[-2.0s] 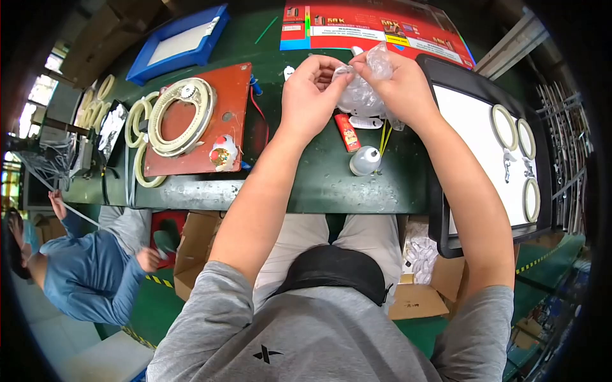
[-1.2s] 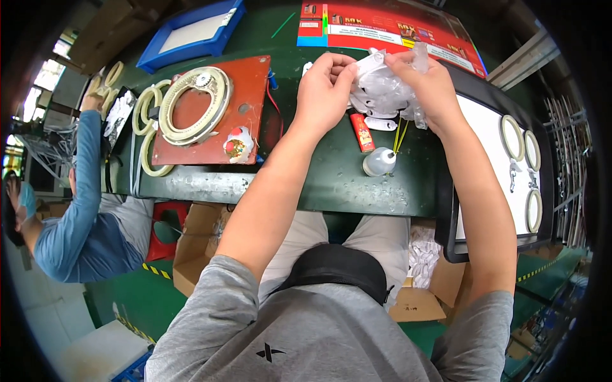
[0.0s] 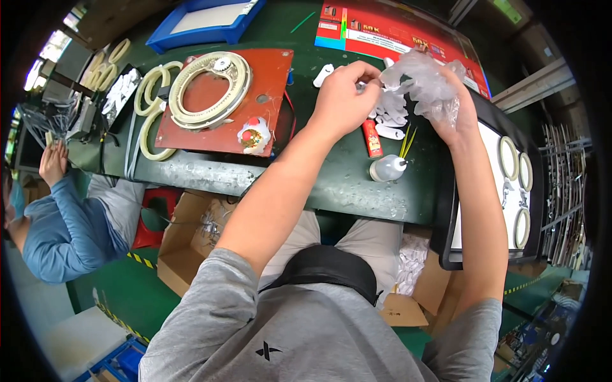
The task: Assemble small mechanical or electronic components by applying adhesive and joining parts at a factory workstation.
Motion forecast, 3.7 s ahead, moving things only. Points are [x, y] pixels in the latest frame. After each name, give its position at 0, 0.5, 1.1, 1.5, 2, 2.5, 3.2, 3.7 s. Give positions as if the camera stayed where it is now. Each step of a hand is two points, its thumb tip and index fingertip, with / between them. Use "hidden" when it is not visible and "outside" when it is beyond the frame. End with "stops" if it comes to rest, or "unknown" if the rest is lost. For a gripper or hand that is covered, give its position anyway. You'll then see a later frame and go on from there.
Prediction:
crumpled clear plastic bags: [427, 84] [412, 72] [405, 84] [407, 102] [410, 90] [413, 90] [414, 93] [432, 83]
left hand: [377, 86]/[376, 77] [377, 98]/[377, 91] [384, 74]/[378, 57] [379, 79]/[378, 74] [373, 73]/[368, 72] [378, 78]/[373, 73] [372, 70]/[361, 62] [383, 108]/[375, 78]
right hand: [441, 66]/[424, 64] [397, 58]/[406, 57] [399, 62]/[397, 60] [400, 80]/[397, 73] [416, 66]/[414, 71] [419, 65]/[415, 67] [418, 67]/[410, 64] [441, 68]/[437, 63]

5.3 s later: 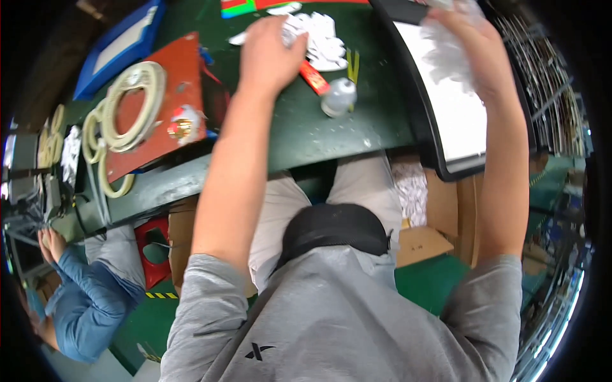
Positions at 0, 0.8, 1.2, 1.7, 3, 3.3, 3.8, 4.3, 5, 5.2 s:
crumpled clear plastic bags: [451, 46] [440, 234] [478, 218] [466, 204] hidden hidden hidden hidden hidden hidden
large handful of white plastic tabs: [316, 38] [316, 38] [316, 38] [316, 38] [311, 24] [288, 6] hidden [45, 169] [67, 154] [67, 154]
left hand: [307, 36]/[288, 20] [277, 31]/[259, 20] [275, 31]/[259, 18] [276, 32]/[262, 20] [311, 39]/[312, 25] [284, 13]/[280, 5] unknown
right hand: [441, 19]/[429, 19] [453, 231]/[451, 229] [487, 223]/[485, 220] [467, 211]/[464, 213] [535, 84]/[526, 73] [319, 7]/outside [290, 35]/[285, 11] [289, 34]/[281, 6] [304, 24]/[301, 16] [310, 16]/[305, 6]

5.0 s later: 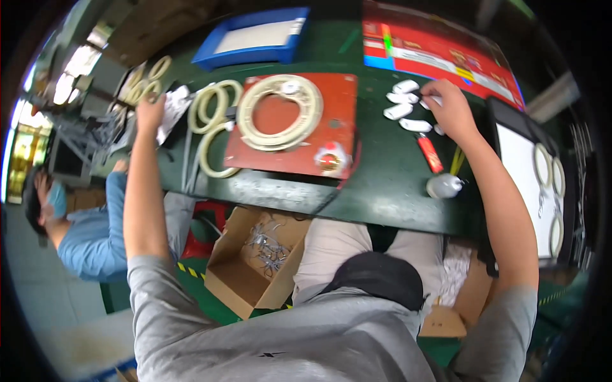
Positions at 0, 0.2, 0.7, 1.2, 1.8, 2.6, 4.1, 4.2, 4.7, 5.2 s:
small handful of white plastic tabs: [407, 105] [407, 105] [419, 112] [406, 106] [416, 106] [427, 85] [395, 89] [396, 89] [406, 93] [409, 93]
left hand: [167, 93]/[157, 95] [221, 30]/[219, 19] [414, 130]/[421, 95] [402, 123]/[410, 89] [415, 119]/[410, 95] [423, 77]/[426, 76] [380, 74]/[401, 76] [379, 72]/[401, 75] [379, 76]/[409, 83] [390, 79]/[413, 78]
right hand: [429, 101]/[429, 92] [436, 95]/[434, 84] [431, 119]/[427, 94] [419, 118]/[422, 93] [424, 106]/[424, 95] [439, 74]/[430, 66] [457, 109]/[456, 93] [459, 107]/[456, 92] [449, 119]/[449, 110] [422, 72]/[419, 66]

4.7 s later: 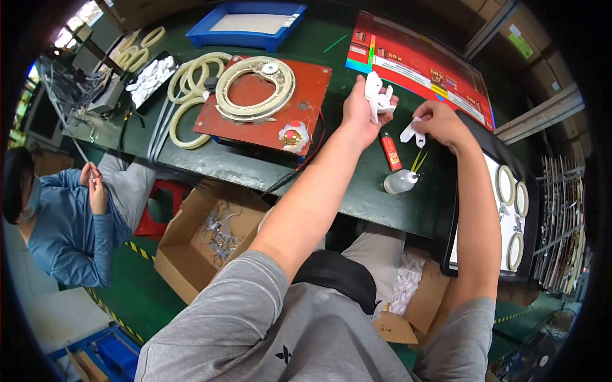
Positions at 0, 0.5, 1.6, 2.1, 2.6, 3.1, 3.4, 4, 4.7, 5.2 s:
small handful of white plastic tabs: [379, 97] [381, 98] [142, 68] [153, 78] stops
left hand: [356, 77]/[383, 88] [366, 81]/[387, 84] [133, 65]/[142, 53] [129, 56]/[133, 61] [150, 125]/[159, 135] [285, 236]/[277, 215] [308, 239]/[291, 202] [308, 235]/[291, 200] [261, 248]/[254, 239] [299, 244]/[291, 241]
right hand: [416, 126]/[417, 118] [396, 78]/[395, 73] [406, 103]/[405, 105] [406, 105]/[406, 109] [412, 87]/[408, 98] [541, 266]/[535, 263] [408, 324]/[408, 322] [368, 267]/[365, 270] [382, 249]/[389, 248] [385, 247]/[391, 248]

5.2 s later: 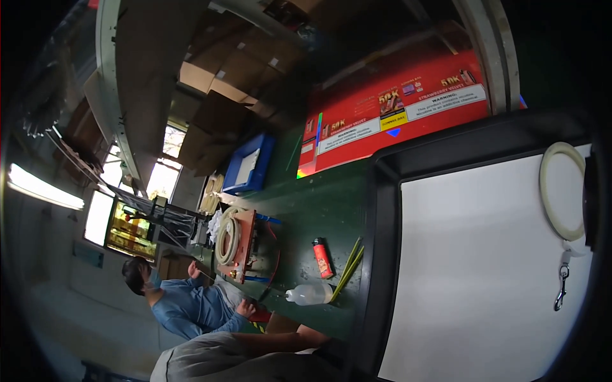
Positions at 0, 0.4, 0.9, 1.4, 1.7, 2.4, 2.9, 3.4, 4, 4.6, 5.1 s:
bunch of bagged white plastic parts: hidden hidden hidden hidden hidden hidden [481, 372] hidden [287, 280] [327, 190] [316, 211]
left hand: [335, 332]/[333, 329] [336, 327]/[335, 326] [341, 330]/[339, 317] [336, 346]/[335, 330] [336, 348]/[333, 332] [321, 335]/[314, 318] [343, 325]/[326, 309] [312, 350]/[323, 323] [229, 228]/[243, 216] [316, 192]/[320, 186] [308, 194]/[298, 177]
right hand: [477, 313]/[488, 311] [478, 313]/[489, 310] [482, 317]/[493, 314] [481, 318]/[491, 316] [480, 318]/[489, 318] [481, 333]/[488, 334] [492, 366]/[491, 364] unknown

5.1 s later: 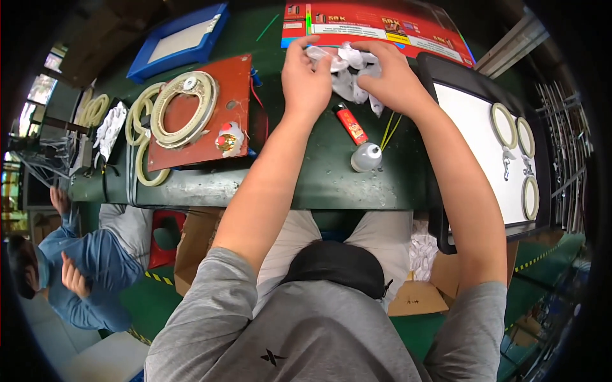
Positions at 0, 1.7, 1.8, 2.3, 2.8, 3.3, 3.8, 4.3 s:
bunch of bagged white plastic parts: [352, 74] [368, 91] stops
small clear bag with white part: hidden [350, 57] [359, 60] [361, 52] [362, 55] [333, 43] [342, 65] [397, 94]
left hand: [328, 59]/[317, 41] [335, 67]/[337, 61] [330, 56]/[330, 52] [338, 64]/[335, 62] [353, 67]/[347, 67] [341, 54]/[329, 45] [316, 48]/[321, 66] [333, 85]/[327, 68]
right hand: [365, 75]/[360, 45] [365, 47]/[364, 39] [367, 46]/[367, 39] [379, 37]/[378, 32] [377, 38]/[373, 29] [358, 55]/[353, 46] [358, 52]/[359, 50] [369, 46]/[364, 48]

